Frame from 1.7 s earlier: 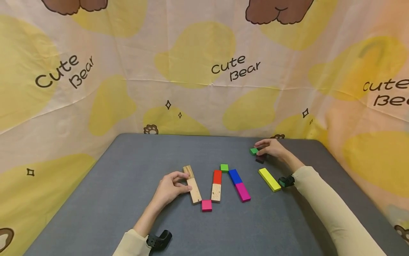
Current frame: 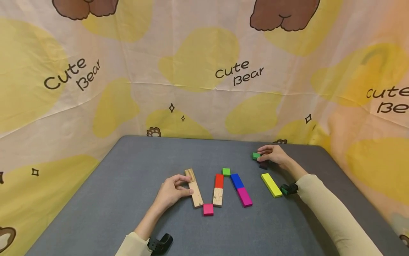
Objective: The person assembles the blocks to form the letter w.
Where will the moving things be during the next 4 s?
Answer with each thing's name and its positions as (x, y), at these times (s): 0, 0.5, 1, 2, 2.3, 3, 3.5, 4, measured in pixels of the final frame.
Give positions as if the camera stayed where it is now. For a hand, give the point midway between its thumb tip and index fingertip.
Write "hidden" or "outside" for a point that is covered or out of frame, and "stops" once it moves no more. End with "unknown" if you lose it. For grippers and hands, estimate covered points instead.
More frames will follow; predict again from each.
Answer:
green cube block: (256, 156) (261, 153) (266, 154) (263, 198) (262, 207) (259, 209) stops
right hand: (256, 155) (261, 153) (265, 153) (262, 197) (261, 207) (258, 209) stops

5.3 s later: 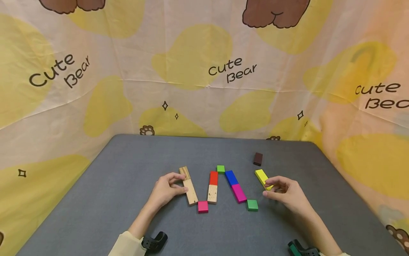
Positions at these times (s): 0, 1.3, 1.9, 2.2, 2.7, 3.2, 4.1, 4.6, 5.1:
long yellow block: (265, 180) (263, 181) (263, 182) (264, 182) (267, 182) (263, 187) (261, 190) stops
right hand: (263, 189) (266, 180) (264, 182) (263, 182) (267, 182) (262, 187) (260, 192) stops

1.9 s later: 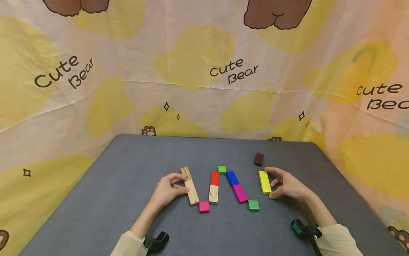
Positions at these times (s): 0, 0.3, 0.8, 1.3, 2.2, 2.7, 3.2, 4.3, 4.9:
long yellow block: (265, 182) (265, 182) (268, 182) (264, 187) (262, 191) stops
right hand: (265, 182) (264, 182) (269, 183) (264, 188) (262, 192) (262, 192) (261, 192) (261, 190) (267, 183)

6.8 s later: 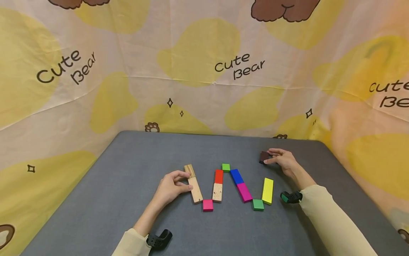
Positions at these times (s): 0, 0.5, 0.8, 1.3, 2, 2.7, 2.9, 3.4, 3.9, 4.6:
dark brown block: (264, 157) (264, 157) (264, 158) (265, 159) (274, 162) (274, 170) (273, 172) (271, 172) stops
right hand: (265, 156) (265, 158) (264, 158) (266, 159) (275, 163) (274, 169) stops

